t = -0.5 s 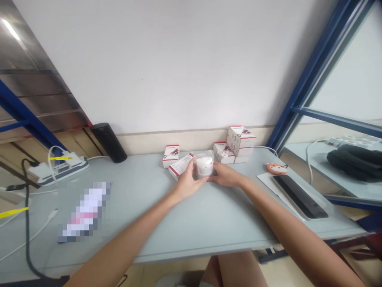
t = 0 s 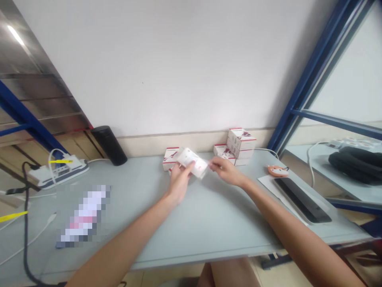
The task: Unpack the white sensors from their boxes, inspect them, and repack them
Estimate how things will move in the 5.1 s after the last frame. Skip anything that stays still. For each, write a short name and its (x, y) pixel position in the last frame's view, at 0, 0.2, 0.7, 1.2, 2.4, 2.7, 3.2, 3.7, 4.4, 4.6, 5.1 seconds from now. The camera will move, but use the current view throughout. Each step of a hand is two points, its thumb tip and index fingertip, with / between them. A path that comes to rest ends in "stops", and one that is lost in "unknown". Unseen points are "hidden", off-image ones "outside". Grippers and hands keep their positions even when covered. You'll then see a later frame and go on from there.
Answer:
white sensor in clear bag: (193, 163) (191, 160) (203, 158) (201, 161) (195, 168) (193, 175) (217, 151) (216, 149) hidden hidden hidden
white mounting bracket: hidden hidden hidden hidden hidden hidden hidden hidden (226, 154) (220, 155) (200, 161)
left hand: (197, 164)/(191, 157) (192, 160)/(188, 155) (199, 168)/(182, 147) (197, 165)/(193, 159) unknown
right hand: (209, 166)/(208, 170) (212, 155)/(208, 156) (215, 156)/(217, 156) (215, 152)/(218, 159) (202, 178)/(210, 174) (194, 196)/(198, 155) (209, 162)/(216, 142) (212, 157)/(219, 142) (223, 152)/(220, 147) (222, 158)/(219, 154) (209, 165)/(204, 164)

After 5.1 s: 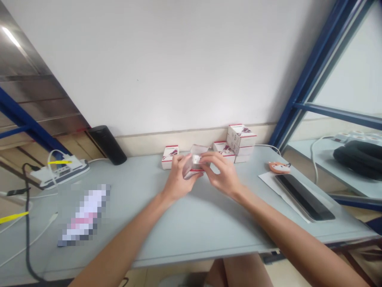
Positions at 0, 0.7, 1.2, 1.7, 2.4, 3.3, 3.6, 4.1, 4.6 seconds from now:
red and white sensor box: (195, 167) (192, 168) (193, 168) (191, 171) (192, 174) (192, 175) (189, 165) (190, 166) (179, 153)
white mounting bracket: (196, 159) (192, 166) (195, 167) (191, 169) hidden hidden hidden hidden hidden
left hand: (199, 173)/(191, 156) (197, 171)/(183, 164) (198, 171)/(187, 167) (198, 172)/(187, 168) (196, 169)/(192, 162) (197, 171)/(191, 162) (183, 158)/(176, 156) (176, 166)/(178, 155) (173, 167)/(175, 155)
right hand: (206, 163)/(201, 163) (223, 153)/(221, 146) (213, 154)/(209, 151) (213, 165)/(193, 158) (201, 166)/(201, 160) (202, 168)/(202, 167) (194, 183)/(196, 154) (195, 176)/(190, 171) (177, 166)/(174, 159)

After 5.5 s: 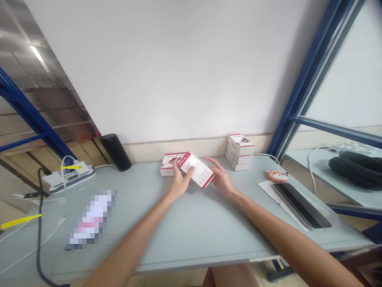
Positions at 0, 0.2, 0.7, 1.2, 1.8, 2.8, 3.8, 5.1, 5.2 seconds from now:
red and white sensor box: (196, 170) (199, 172) (209, 182) (196, 174) stops
white mounting bracket: hidden hidden hidden (200, 175) (200, 174) hidden (208, 173) hidden hidden
left hand: (191, 167)/(183, 158) (200, 174)/(190, 160) (205, 187)/(203, 173) (201, 180)/(197, 167) (198, 177)/(199, 168) (193, 178)/(200, 171) stops
right hand: (210, 165)/(206, 159) (208, 169)/(204, 159) (209, 161)/(211, 168) (208, 170)/(205, 166) (206, 172)/(201, 170) (209, 175)/(200, 173) (209, 170)/(205, 169) stops

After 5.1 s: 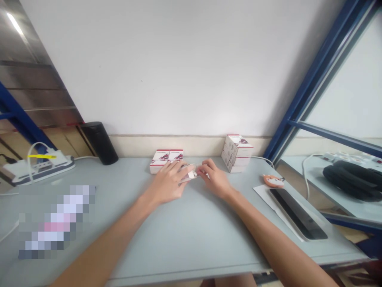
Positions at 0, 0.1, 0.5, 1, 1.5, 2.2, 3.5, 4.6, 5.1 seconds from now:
red and white sensor box: (188, 173) (188, 173) (188, 175) (187, 171) (188, 169) (197, 169) (168, 155) stops
clear plastic bag: hidden hidden hidden hidden hidden hidden (200, 173) (202, 162) (202, 162)
left hand: (186, 178)/(194, 169) (186, 178)/(193, 169) (183, 179)/(195, 172) (182, 176)/(191, 167) (187, 175)/(192, 165) (191, 178)/(194, 162) (191, 170)/(198, 173) (195, 174)/(182, 173) (199, 180)/(185, 175)
right hand: (200, 172)/(198, 173) (201, 171)/(198, 172) (198, 175)/(196, 176) (213, 164)/(211, 164) (205, 165)/(200, 165) (210, 160)/(209, 160) (210, 159)/(209, 159) (214, 160)/(211, 156) (212, 156)/(207, 162)

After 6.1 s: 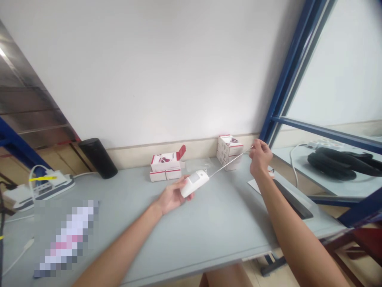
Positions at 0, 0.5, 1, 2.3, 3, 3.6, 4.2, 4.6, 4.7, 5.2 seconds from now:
white sensor with antenna: (195, 183) (195, 182) (190, 177) (184, 174) (179, 173) (184, 176) (182, 173) (183, 173) (184, 174) (189, 177)
clear plastic bag: (197, 165) (197, 165) (197, 165) (197, 165) (199, 162) (199, 156) (197, 160) (193, 154) (189, 153) (186, 163)
left hand: (189, 181)/(191, 179) (190, 183)/(193, 177) (185, 177)/(185, 175) (179, 175)/(179, 169) (177, 173)/(175, 166) (181, 176)/(180, 168) (179, 175)/(182, 165) (182, 177)/(179, 164) (184, 177)/(179, 166) (193, 185)/(183, 174)
right hand: (257, 137)/(256, 142) (255, 138)/(255, 142) (250, 143)/(248, 140) (201, 179)/(197, 165) (208, 159)/(206, 161) (212, 155)/(209, 154) (208, 157)/(205, 157) (208, 155)/(206, 154) (205, 155)/(206, 152) (193, 174)/(193, 172)

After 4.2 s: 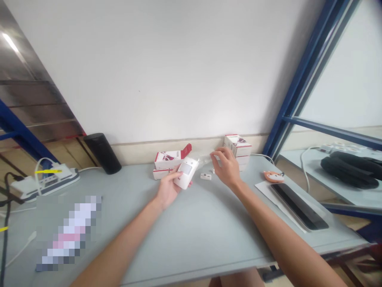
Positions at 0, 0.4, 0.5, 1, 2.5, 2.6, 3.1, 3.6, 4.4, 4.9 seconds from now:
white sensor with antenna: (186, 172) (187, 173) (189, 173) (193, 176) (180, 167) (180, 165) (187, 168) (191, 171) (188, 176) (188, 166)
clear plastic bag: (204, 159) (200, 153) (196, 152) (192, 162) (177, 164) (178, 164) (186, 168) (190, 171) (186, 177) (186, 166)
left hand: (183, 174)/(186, 164) (186, 176)/(183, 162) (188, 177)/(183, 165) (198, 185)/(187, 173) (179, 165)/(179, 161) (180, 165)/(178, 160) (189, 176)/(174, 155) (190, 180)/(185, 165) (182, 168)/(191, 171) (181, 164)/(185, 168)
right hand: (214, 156)/(210, 156) (214, 155)/(212, 153) (211, 154)/(212, 151) (198, 174)/(197, 172) (195, 170)/(197, 165) (197, 167)/(200, 166) (202, 161)/(204, 165) (203, 162)/(204, 166) (201, 169)/(201, 172) (201, 164)/(205, 169)

